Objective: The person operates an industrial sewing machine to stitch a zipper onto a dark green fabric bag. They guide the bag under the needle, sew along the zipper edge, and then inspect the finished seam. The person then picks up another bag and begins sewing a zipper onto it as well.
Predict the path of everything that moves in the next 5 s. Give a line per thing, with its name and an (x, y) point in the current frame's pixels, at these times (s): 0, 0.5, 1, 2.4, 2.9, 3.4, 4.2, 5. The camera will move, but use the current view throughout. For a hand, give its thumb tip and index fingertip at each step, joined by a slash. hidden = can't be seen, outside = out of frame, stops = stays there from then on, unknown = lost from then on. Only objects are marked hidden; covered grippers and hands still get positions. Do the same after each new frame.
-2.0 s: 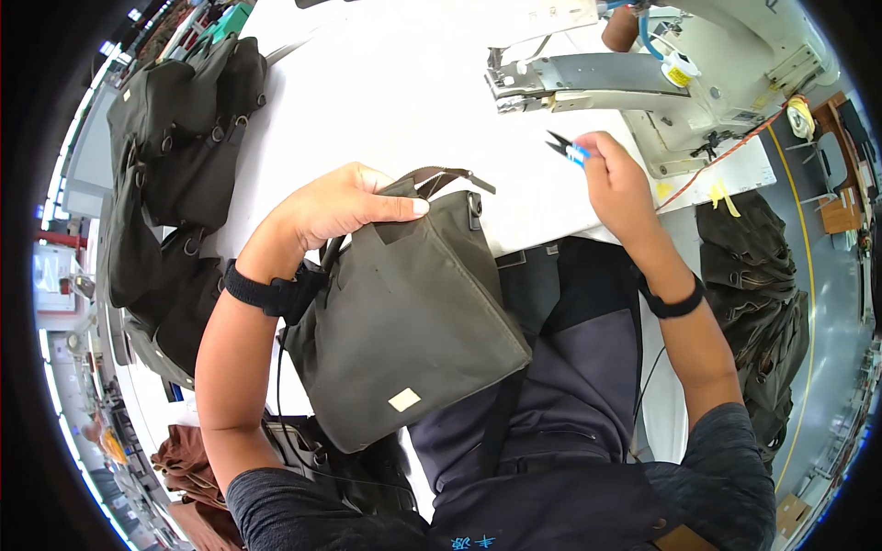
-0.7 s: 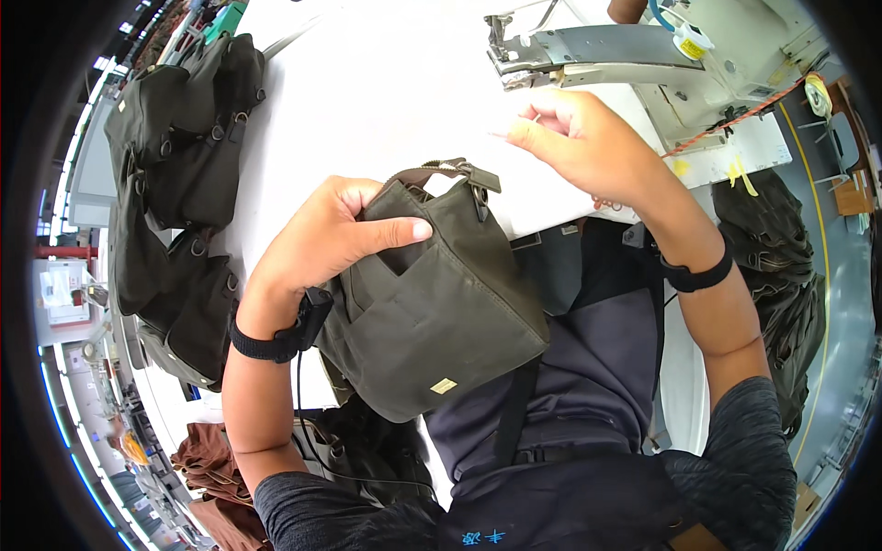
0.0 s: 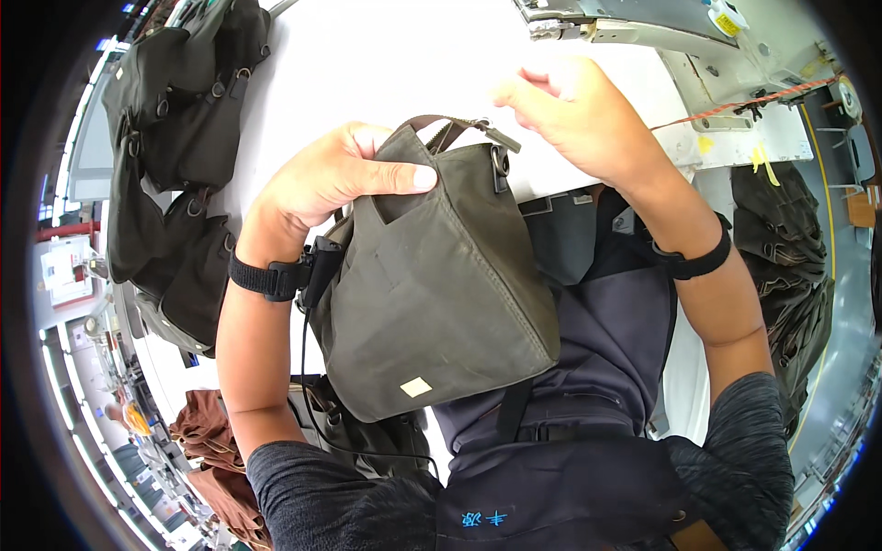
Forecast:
dark green zippered fabric bag: (430, 280) (419, 354) (359, 275) (279, 320) (287, 325) (296, 330) (276, 403) (167, 377)
left hand: (429, 181)/(430, 179) (331, 211)/(303, 215) (368, 247)/(372, 219) (388, 305)/(400, 320) (404, 306)/(414, 315) (409, 312)/(418, 317) (398, 313)/(413, 330) (245, 297)/(219, 300)
right hand: (497, 93)/(520, 113) (595, 97)/(597, 80) (598, 128)/(602, 107) (442, 288)/(436, 302) (439, 283)/(435, 295) (439, 270)/(440, 298) (444, 308)/(439, 319) (498, 137)/(482, 176)

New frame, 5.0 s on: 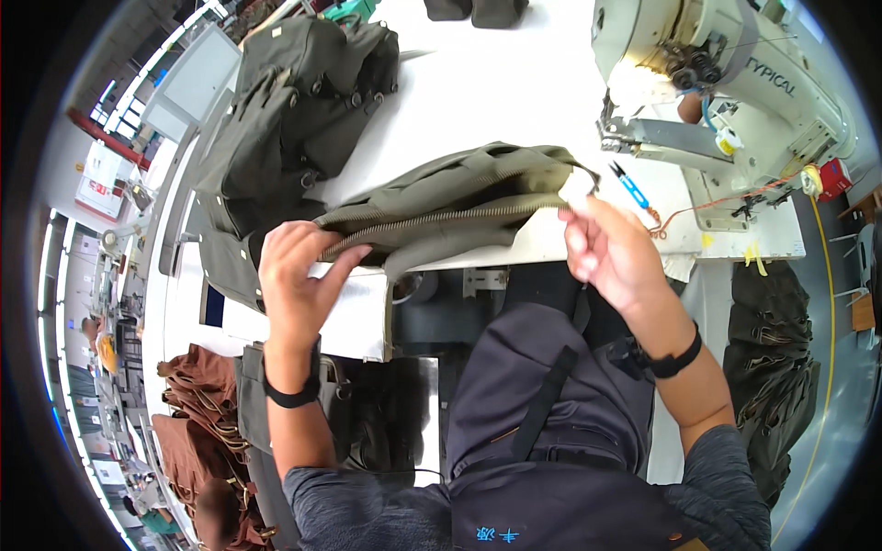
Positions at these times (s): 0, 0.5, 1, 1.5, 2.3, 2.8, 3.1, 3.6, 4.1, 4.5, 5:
dark green zippered fabric bag: (444, 207) (438, 153) (487, 46) outside outside hidden hidden hidden hidden hidden hidden
dark green zippered fabric bag: (251, 163) (251, 163) (251, 163) (251, 163) (248, 151) (233, 75) (337, 182) (441, 179) (459, 183) (465, 177) (448, 185)
left hand: (358, 254)/(339, 245) (359, 235)/(341, 202) (421, 44)/(405, 54) outside (282, 142)/(248, 104) (146, 130)/(152, 114) (246, 136)/(259, 127) (373, 203)/(400, 180) (526, 247)/(517, 239) (487, 229)/(485, 221) (467, 231)/(510, 250)
right hand: (579, 199)/(564, 220) (589, 226)/(580, 243) (583, 257)/(570, 266) (585, 257)/(569, 270) (596, 235)/(585, 250) (597, 229)/(585, 242) (597, 246)/(582, 254) (605, 270)/(594, 274) (574, 230)/(566, 230) (540, 217)/(540, 230) (521, 227)/(520, 255)

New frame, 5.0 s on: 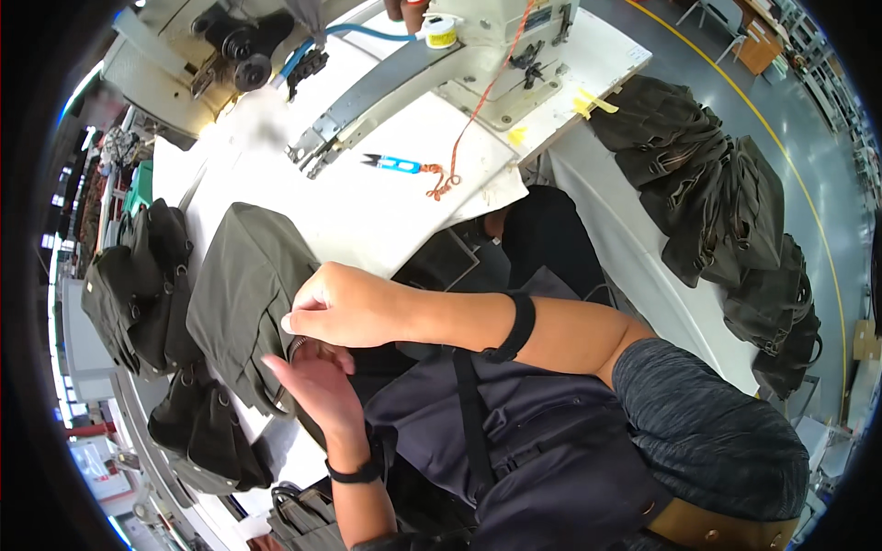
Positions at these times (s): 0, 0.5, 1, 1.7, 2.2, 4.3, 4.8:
dark green zippered fabric bag: (259, 303) (264, 298) (264, 291) (266, 274) (264, 273) (251, 254) (251, 254)
left hand: (270, 354)/(325, 327) (274, 294)/(299, 265) (262, 297)/(296, 259) (258, 285)/(293, 240) (269, 276)/(307, 250) (290, 178)/(303, 176) (291, 171)/(297, 162)
right hand: (294, 321)/(317, 340) (367, 299)/(370, 280) (370, 276)/(374, 273) (475, 282)/(475, 287) (498, 308)/(496, 309) (361, 231)/(369, 230) (361, 231)/(366, 232)

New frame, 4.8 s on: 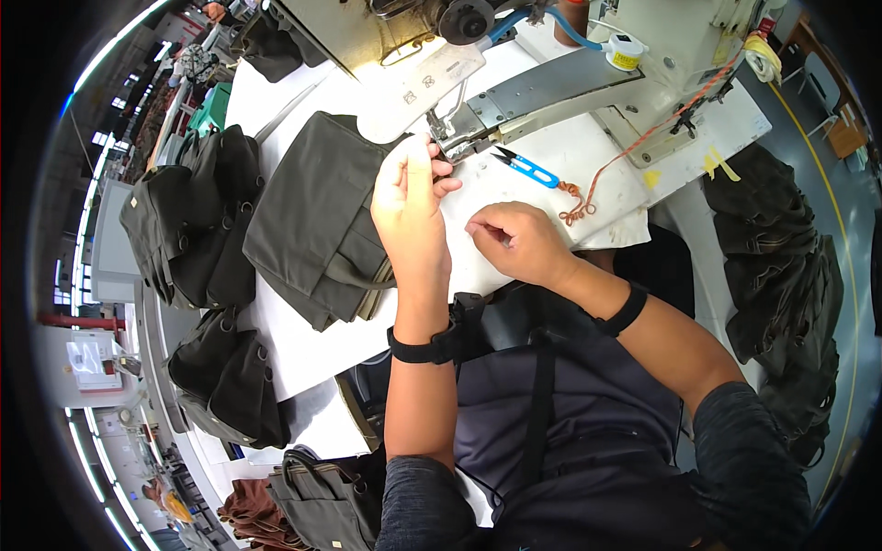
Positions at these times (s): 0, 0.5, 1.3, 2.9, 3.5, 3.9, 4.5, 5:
left hand: (421, 148)/(426, 138) (391, 150)/(403, 145) (462, 289)/(463, 262) (522, 328)/(536, 313) (525, 336)/(537, 320) (528, 339)/(539, 322) (532, 354)/(543, 336) (529, 336)/(537, 317)
right hand: (476, 231)/(479, 232) (476, 230)/(478, 230) (505, 204)/(494, 219) (550, 249)/(539, 287) (545, 247)/(530, 283) (552, 246)/(539, 281) (558, 250)/(541, 297) (561, 235)/(545, 283)

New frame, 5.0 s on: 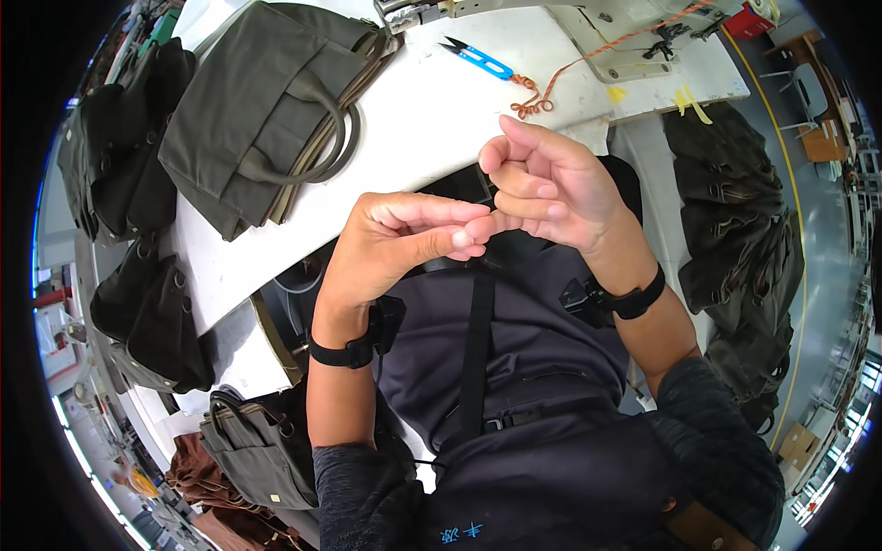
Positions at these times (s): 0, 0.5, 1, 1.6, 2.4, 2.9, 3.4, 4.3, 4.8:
dark green zippered fabric bag: (271, 116) (271, 116) (271, 116) (271, 116) (270, 106) (251, 110) (249, 129) (251, 123) (253, 66)
left hand: (468, 233)/(479, 212) (466, 223)/(481, 203) (459, 197)/(476, 185) (470, 213)/(473, 205) (362, 116)/(342, 115) (284, 134)/(275, 131) (382, 237)/(361, 202) (227, 156)/(274, 103) (221, 12)/outside
right hand: (515, 116)/(492, 165) (528, 108)/(497, 159) (568, 97)/(514, 154) (521, 197)/(501, 214) (437, 171)/(434, 189) (355, 81)/(339, 121) (343, 99)/(351, 124) (337, 113)/(338, 148) outside

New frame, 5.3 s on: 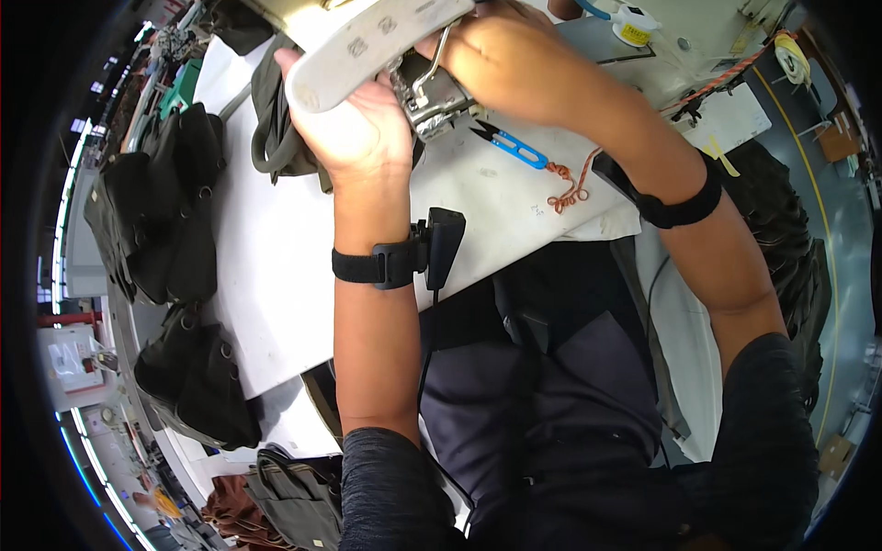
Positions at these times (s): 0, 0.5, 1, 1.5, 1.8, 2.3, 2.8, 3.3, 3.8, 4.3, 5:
dark green zippered fabric bag: (303, 121) (308, 135) (304, 140) (305, 150) (308, 152) (294, 143) (295, 142) (290, 145) (289, 138) (294, 133) (302, 131)
left hand: (274, 56)/(322, 9) (298, 62)/(334, 17) (296, 113)/(332, 61) (297, 133)/(327, 82) (306, 135)/(336, 89) (339, 113)/(377, 74) (355, 92)/(394, 54) (382, 107)/(401, 94) (397, 121)/(419, 106) (397, 120)/(421, 108) (376, 97)/(397, 80)
right hand: (439, 52)/(435, 39) (428, 32)/(427, 25) (443, 65)/(452, 70) (437, 81)/(437, 83) (442, 82)/(472, 78) (452, 69)/(450, 52) (430, 57)/(438, 62) (423, 47)/(443, 33) (442, 59)/(457, 41) (447, 76)/(463, 39) (453, 72)/(468, 32)

